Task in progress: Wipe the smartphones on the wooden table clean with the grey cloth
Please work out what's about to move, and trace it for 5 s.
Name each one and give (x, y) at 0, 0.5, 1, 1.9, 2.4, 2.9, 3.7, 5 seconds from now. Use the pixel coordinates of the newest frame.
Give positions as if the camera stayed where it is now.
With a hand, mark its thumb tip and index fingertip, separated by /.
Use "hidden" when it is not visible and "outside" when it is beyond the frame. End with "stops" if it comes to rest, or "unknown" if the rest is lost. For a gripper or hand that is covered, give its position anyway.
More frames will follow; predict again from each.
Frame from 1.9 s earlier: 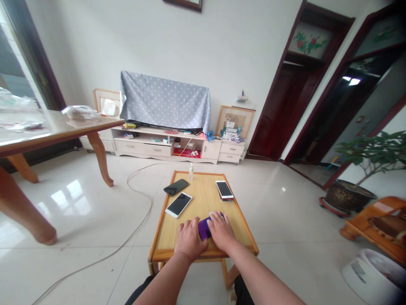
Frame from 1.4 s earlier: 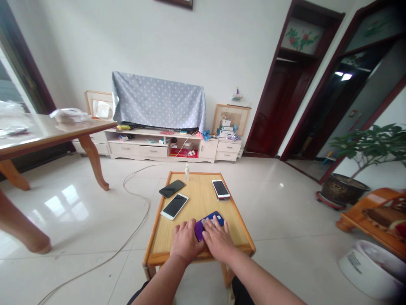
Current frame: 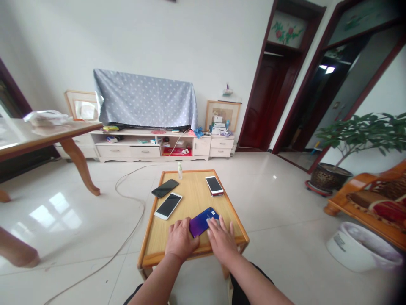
small grey cloth: (213, 222) (212, 216) (197, 224) (212, 213) hidden hidden (202, 222) (205, 221)
right hand: (209, 231)/(207, 220) (208, 224)/(206, 216) (199, 227)/(194, 220) (211, 219)/(209, 211) (203, 228)/(201, 219) (195, 223)/(190, 218) (201, 226)/(198, 221) (204, 228)/(200, 222)

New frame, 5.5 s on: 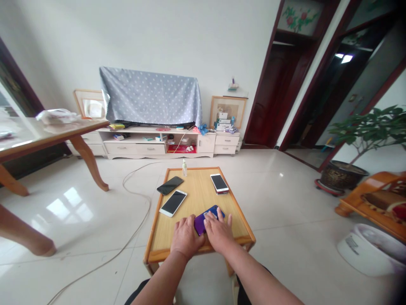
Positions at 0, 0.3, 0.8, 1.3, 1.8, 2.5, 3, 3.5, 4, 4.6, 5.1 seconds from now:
small grey cloth: (208, 214) (208, 209) (219, 214) (220, 218) (221, 217) (215, 217) (215, 209) hidden hidden (211, 219) (210, 210)
left hand: (200, 232)/(197, 219) (201, 232)/(197, 219) (201, 234)/(197, 220) (201, 233)/(197, 220) (202, 234)/(198, 221) (202, 233)/(199, 221) (201, 232)/(198, 220) (200, 231)/(196, 218) (197, 231)/(197, 221) (200, 235)/(197, 220) (203, 223)/(200, 218)
right hand: (206, 222)/(202, 217) (207, 216)/(203, 210) (217, 223)/(216, 214) (216, 228)/(216, 218) (217, 226)/(214, 218) (213, 224)/(210, 216) (211, 218)/(207, 210) (206, 233)/(199, 213) (204, 234)/(198, 215) (215, 210)/(211, 207) (215, 206)/(214, 213)

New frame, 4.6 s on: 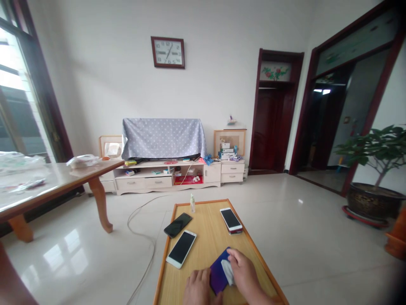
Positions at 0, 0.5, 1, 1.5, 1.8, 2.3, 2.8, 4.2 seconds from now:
blue-purple smartphone: (220, 270) (223, 262) (227, 250) (228, 267) (224, 260) (222, 252) (225, 249) (223, 246)
small grey cloth: (228, 270) (226, 257) (230, 245) (229, 257) (230, 246) (229, 243) (221, 254) (215, 257)
left hand: (217, 296)/(211, 272) (220, 278)/(216, 269) (231, 272)/(223, 267) (218, 255)/(209, 241) (217, 254)/(214, 257) (218, 258)/(215, 256) (216, 261)/(216, 258) (211, 257)/(208, 263)
right hand: (231, 257)/(226, 253) (232, 252)/(231, 261) (234, 247)/(230, 248) (235, 258)/(236, 266) (234, 247)/(232, 252) (231, 244)/(228, 249) (223, 249)/(222, 252) (222, 253)/(221, 256)

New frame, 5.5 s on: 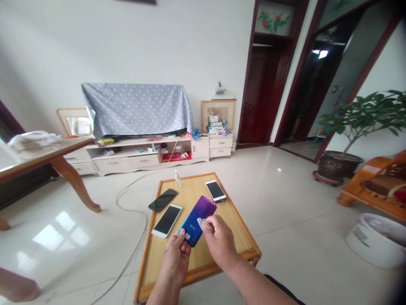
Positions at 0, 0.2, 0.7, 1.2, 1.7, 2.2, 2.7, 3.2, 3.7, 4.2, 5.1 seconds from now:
blue-purple smartphone: (197, 221) (197, 221) (210, 223) (213, 229) (213, 234) (212, 235) (212, 237) (209, 237) (212, 237) (209, 238) (210, 243)
small grey cloth: (204, 224) (213, 217) hidden hidden hidden (230, 218) (223, 226) (217, 229) stops
left hand: (186, 229)/(180, 239) (186, 229)/(183, 236) (205, 242)/(204, 234) (210, 251)/(202, 228) (212, 252)/(203, 233) (208, 254)/(202, 234) (206, 256)/(205, 235) (204, 257)/(204, 234) (205, 255)/(203, 232) (205, 255)/(204, 233) (201, 264)/(189, 235)
right hand: (206, 223)/(206, 225) (213, 212)/(215, 216) (222, 211)/(223, 213) (219, 212)/(220, 214) (227, 211)/(227, 214) (230, 213)/(232, 213) (224, 222)/(224, 223) (220, 225)/(219, 225) (229, 218)/(225, 215) (215, 240)/(212, 228) (222, 234)/(216, 225)

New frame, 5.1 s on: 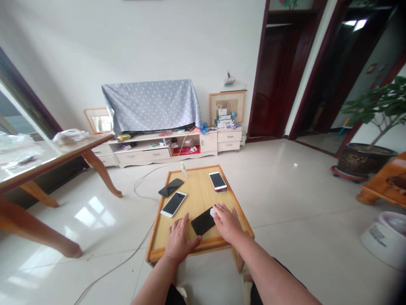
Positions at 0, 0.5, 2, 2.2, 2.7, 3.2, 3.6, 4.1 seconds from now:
small grey cloth: (214, 212) (198, 224) (207, 208) (193, 224) (197, 223) (196, 226) (216, 216) (217, 214)
right hand: (215, 215)/(212, 208) (197, 232)/(193, 225) (202, 216)/(203, 209) (193, 230)/(191, 223) (195, 231)/(195, 225) (192, 239)/(192, 230) (210, 225)/(212, 217) (212, 220)/(214, 214)

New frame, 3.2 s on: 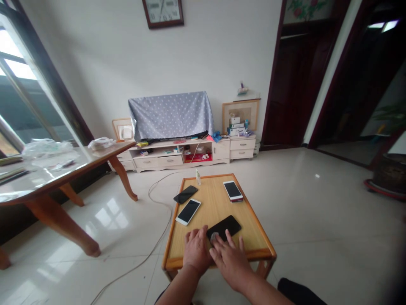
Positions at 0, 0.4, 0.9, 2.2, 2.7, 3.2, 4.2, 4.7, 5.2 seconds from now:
blue-purple smartphone: (224, 228) (224, 230) (223, 229) (220, 231) (223, 229) (222, 229) (212, 225) (209, 220) (226, 190)
small grey cloth: (215, 237) (234, 228) (236, 227) (231, 221) (235, 226) (236, 233) (234, 237) stops
left hand: (210, 250)/(208, 229) (216, 247)/(209, 227) (215, 246)/(210, 228) (215, 247)/(209, 226) (215, 246)/(210, 228) (213, 244)/(208, 227) (202, 223)/(197, 217) (197, 214)/(195, 212) (194, 209)/(194, 211)
right hand: (212, 251)/(210, 241) (229, 237)/(230, 229) (230, 232)/(232, 226) (227, 225)/(228, 219) (236, 238)/(231, 227) (238, 226)/(239, 224) (220, 236)/(213, 215) (214, 235)/(210, 216) (223, 193)/(229, 194)

